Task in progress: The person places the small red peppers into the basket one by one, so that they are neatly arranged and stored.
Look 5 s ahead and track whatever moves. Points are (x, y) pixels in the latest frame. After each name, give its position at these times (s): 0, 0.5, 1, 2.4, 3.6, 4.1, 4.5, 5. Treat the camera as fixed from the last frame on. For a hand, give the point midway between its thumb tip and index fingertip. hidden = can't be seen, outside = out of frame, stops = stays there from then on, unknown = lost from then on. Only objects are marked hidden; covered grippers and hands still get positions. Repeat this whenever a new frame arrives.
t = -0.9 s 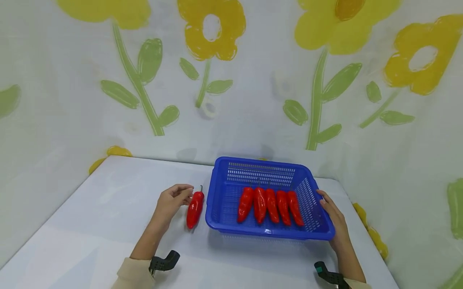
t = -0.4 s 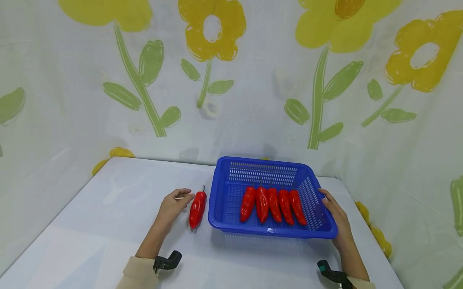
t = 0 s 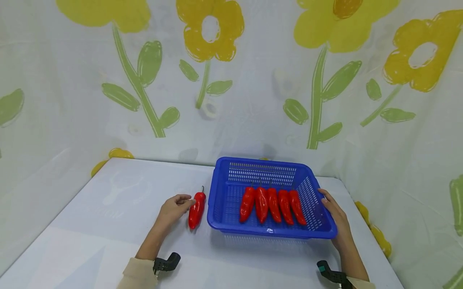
small red pepper: (197, 210) (198, 209) (199, 209) (195, 198) (213, 187) (226, 185) (235, 188) (236, 194)
left hand: (189, 201) (193, 206) (194, 207) (190, 196) (209, 185) (221, 183) (232, 187) (235, 193)

